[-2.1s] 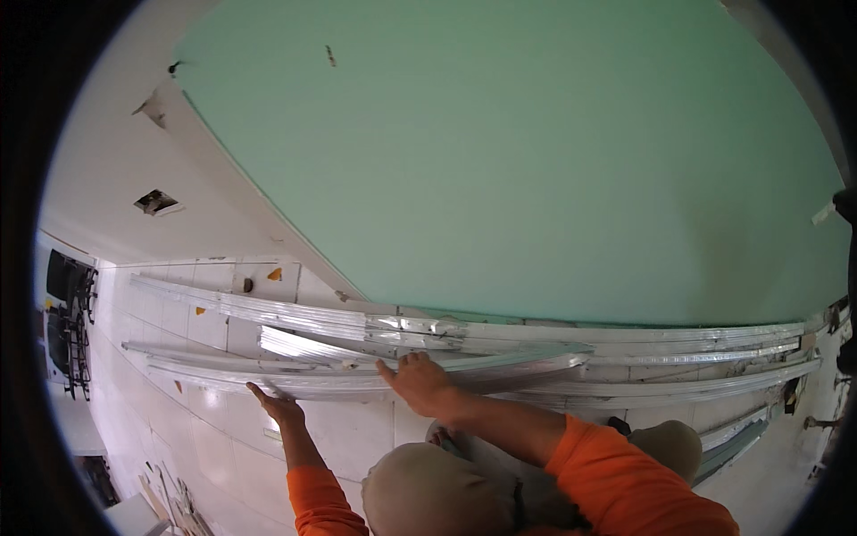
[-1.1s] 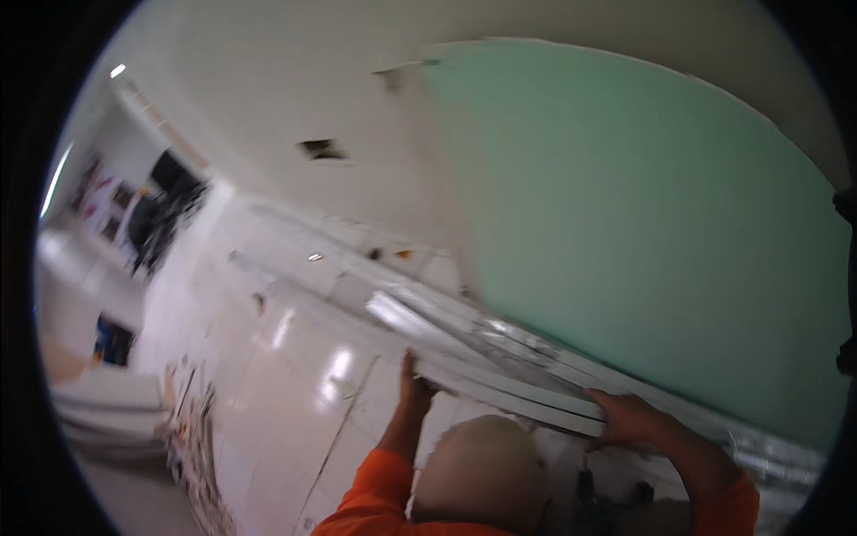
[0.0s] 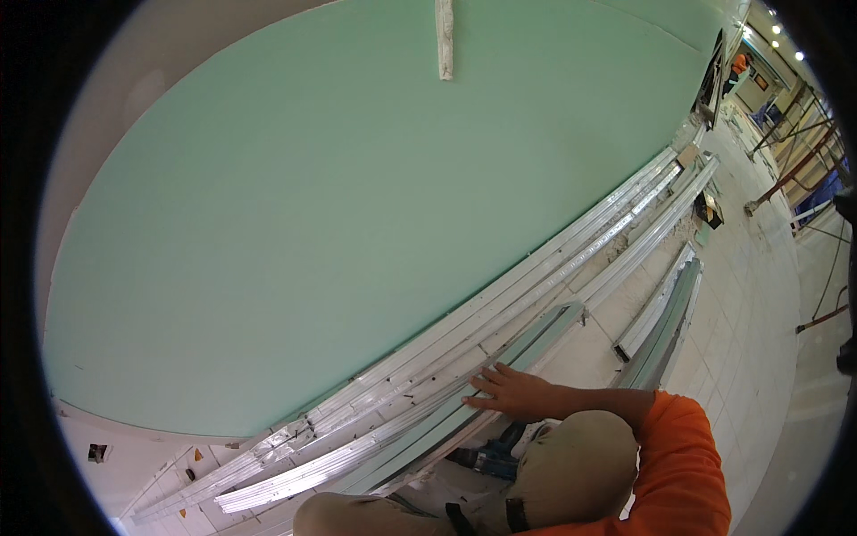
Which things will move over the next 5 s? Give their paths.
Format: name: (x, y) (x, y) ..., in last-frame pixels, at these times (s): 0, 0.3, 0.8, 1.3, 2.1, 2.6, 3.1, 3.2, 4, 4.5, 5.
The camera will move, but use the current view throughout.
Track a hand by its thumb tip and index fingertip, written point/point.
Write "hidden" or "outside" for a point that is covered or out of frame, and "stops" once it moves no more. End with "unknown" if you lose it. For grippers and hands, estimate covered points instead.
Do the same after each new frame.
bundle of grey metal channels: (435, 431) (435, 418) (435, 421) (369, 467) (376, 471) (442, 406) (455, 357) (459, 354) (432, 384) (512, 333) (549, 301)
left hand: (365, 431)/(383, 421) (424, 397)/(438, 394) (469, 379)/(479, 384) (346, 498)/(359, 499) (310, 524)/(278, 492) (343, 489)/(321, 462) (366, 448)/(338, 412) (371, 446)/(343, 407) (317, 493)/(287, 440) (366, 448)/(350, 409) (459, 388)/(444, 350)
right hand: (504, 409)/(461, 396) (497, 403)/(458, 391) (492, 411)/(456, 397) (512, 399)/(475, 378) (555, 390)/(511, 363) (551, 329)/(525, 291) (425, 430)/(376, 388) (420, 418)/(379, 378) (500, 374)/(470, 344) (559, 323)/(539, 300) (612, 293)/(624, 267)

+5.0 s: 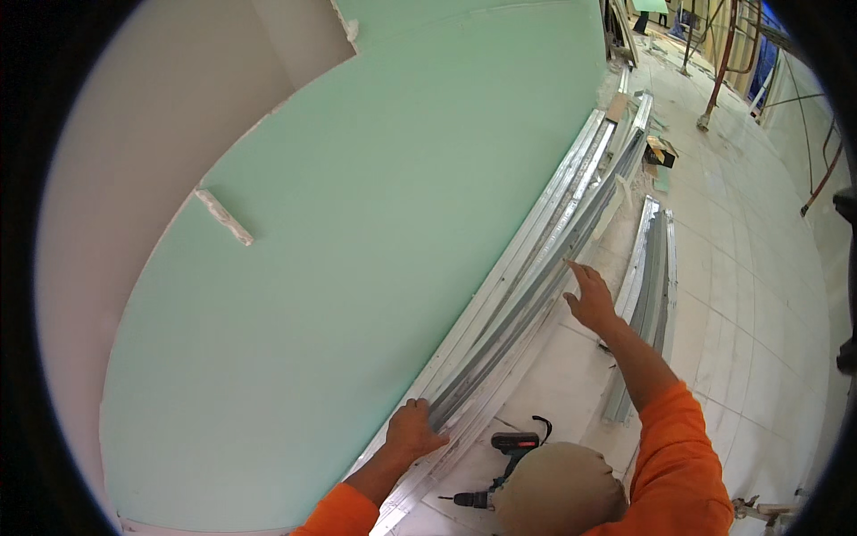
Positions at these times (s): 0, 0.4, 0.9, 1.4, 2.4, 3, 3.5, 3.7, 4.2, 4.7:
bundle of grey metal channels: (509, 328) (535, 323) (536, 319) (535, 315) (510, 302) (493, 328) stops
bundle of long silver metal studs: (442, 364) (442, 364) (442, 364) (442, 364) (442, 364) (442, 364) (442, 364) (390, 448) (370, 441) (330, 444)
left hand: (446, 438)/(423, 409) (474, 425)/(448, 385) (478, 426)/(450, 385) (481, 421)/(459, 384) (485, 404)/(463, 365) (347, 456)/(329, 432) (384, 494)/(357, 459) (374, 486)/(353, 457) (352, 489)/(326, 460) (306, 507)/(274, 487)
right hand: (569, 295)/(571, 264) (539, 353)/(554, 336) (518, 344)/(527, 338) (522, 343)/(525, 331) (529, 344)/(551, 316) (491, 350)/(492, 315) (465, 354)/(457, 330) (472, 371)/(461, 348) (482, 373)/(469, 352) (481, 295)/(474, 299)

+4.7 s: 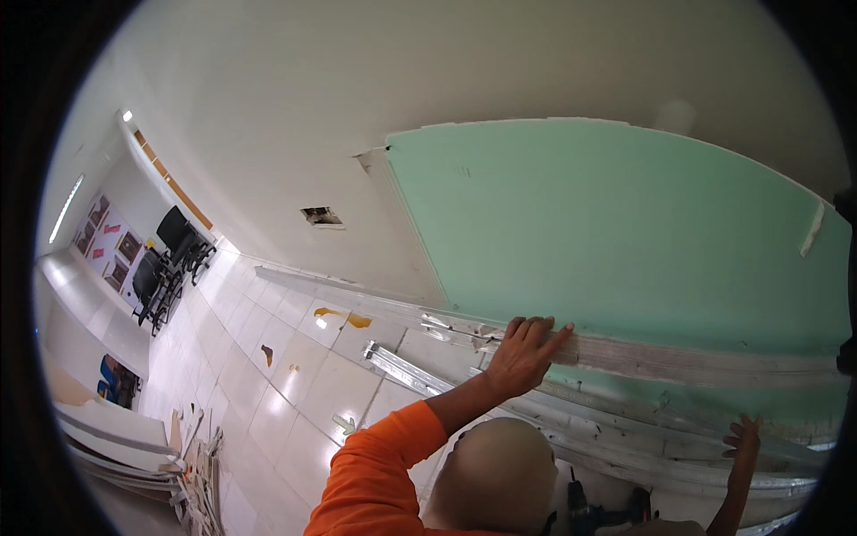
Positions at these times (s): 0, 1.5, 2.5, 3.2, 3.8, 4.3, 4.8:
bundle of long silver metal studs: (589, 351) (532, 389) (690, 418) (561, 400) stops
left hand: (547, 360)/(569, 327) (493, 392)/(498, 363) (501, 417)/(516, 355) (518, 414)/(532, 352) (515, 416)/(530, 353) (468, 407)/(471, 324) (436, 396)/(458, 342)
right hand: (762, 418)/(747, 414) (770, 413)/(768, 375) (744, 424)/(752, 380) (773, 422)/(770, 381) (769, 421)/(768, 380) unknown

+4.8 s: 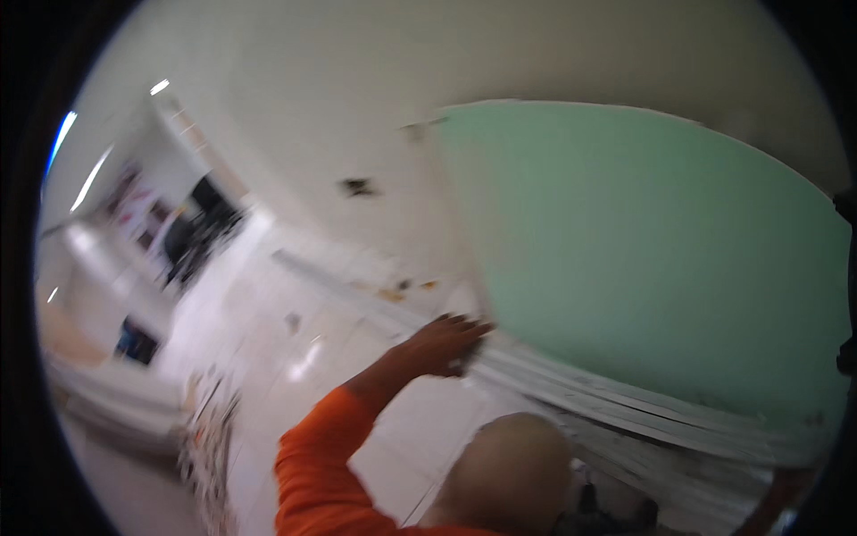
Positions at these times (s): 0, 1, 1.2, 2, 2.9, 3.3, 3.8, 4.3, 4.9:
bundle of long silver metal studs: (583, 393) (714, 447) (710, 446) (689, 461) (662, 450) (660, 450) (654, 460) (652, 466) (659, 468)
left hand: (459, 377)/(487, 325) (571, 426)/(603, 383) (572, 434)/(598, 388) (561, 440)/(586, 399) (571, 436)/(601, 402) (566, 437)/(604, 403) (585, 454)/(612, 409) (576, 452)/(597, 427) (567, 438)/(615, 428)

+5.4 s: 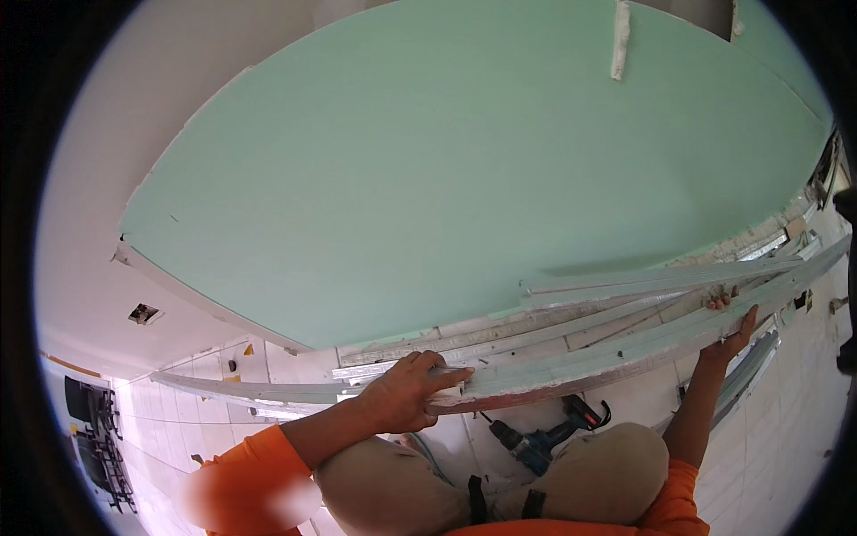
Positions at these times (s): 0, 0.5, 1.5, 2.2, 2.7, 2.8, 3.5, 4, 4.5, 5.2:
bundle of grey metal channels: (656, 280) (656, 280) (656, 280) (656, 280) (656, 280) (656, 280) (657, 317) (640, 335) (633, 336) (625, 345)
bundle of long silver metal studs: (542, 378) (548, 375) (564, 377) (583, 366) (607, 366) (608, 363) (543, 381) (568, 389) (579, 385) (577, 387)
left hand: (431, 412)/(471, 373) (437, 413)/(472, 362) (472, 415)/(506, 362) (527, 403)/(556, 348) (606, 362)/(621, 299) (615, 330)/(615, 269) (612, 330)/(594, 306) (603, 351)/(586, 325) (600, 362)/(581, 347) (597, 368)/(570, 361)
right hand: (754, 307)/(735, 286) (754, 310)/(734, 282) (759, 327)/(735, 303) (604, 380)/(597, 346) (608, 374)/(608, 351) (611, 368)/(609, 349) (658, 341)/(640, 339) (659, 351)/(645, 339) (660, 354)/(663, 346) (663, 357)/(663, 353)

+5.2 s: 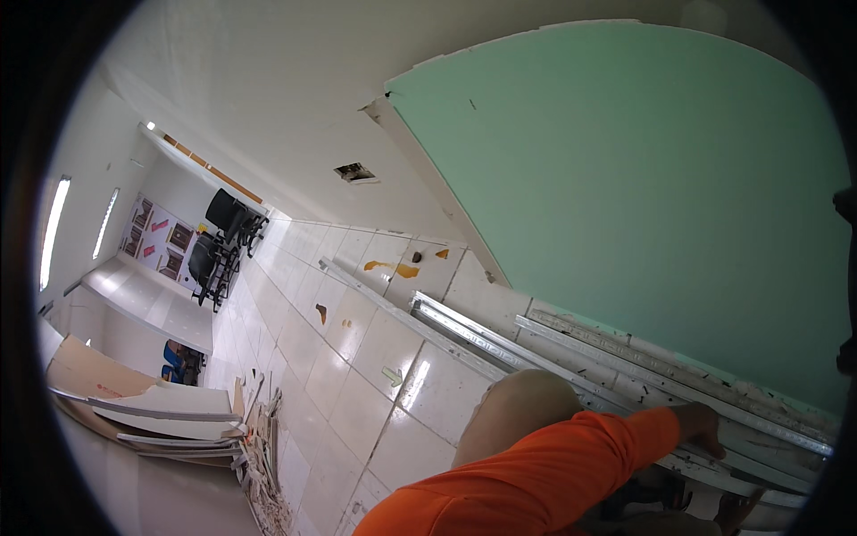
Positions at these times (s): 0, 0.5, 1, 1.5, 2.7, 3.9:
left hand: (718, 458)/(702, 437) (719, 455)/(700, 434) (720, 449)/(702, 432) (724, 445)/(702, 425) (719, 436)/(691, 420) (718, 442)/(696, 420)
right hand: (753, 489)/(753, 486) (752, 504)/(743, 497) (749, 491)/(752, 480) (747, 493)/(749, 487) (750, 493)/(745, 466) (753, 498)/(749, 474)

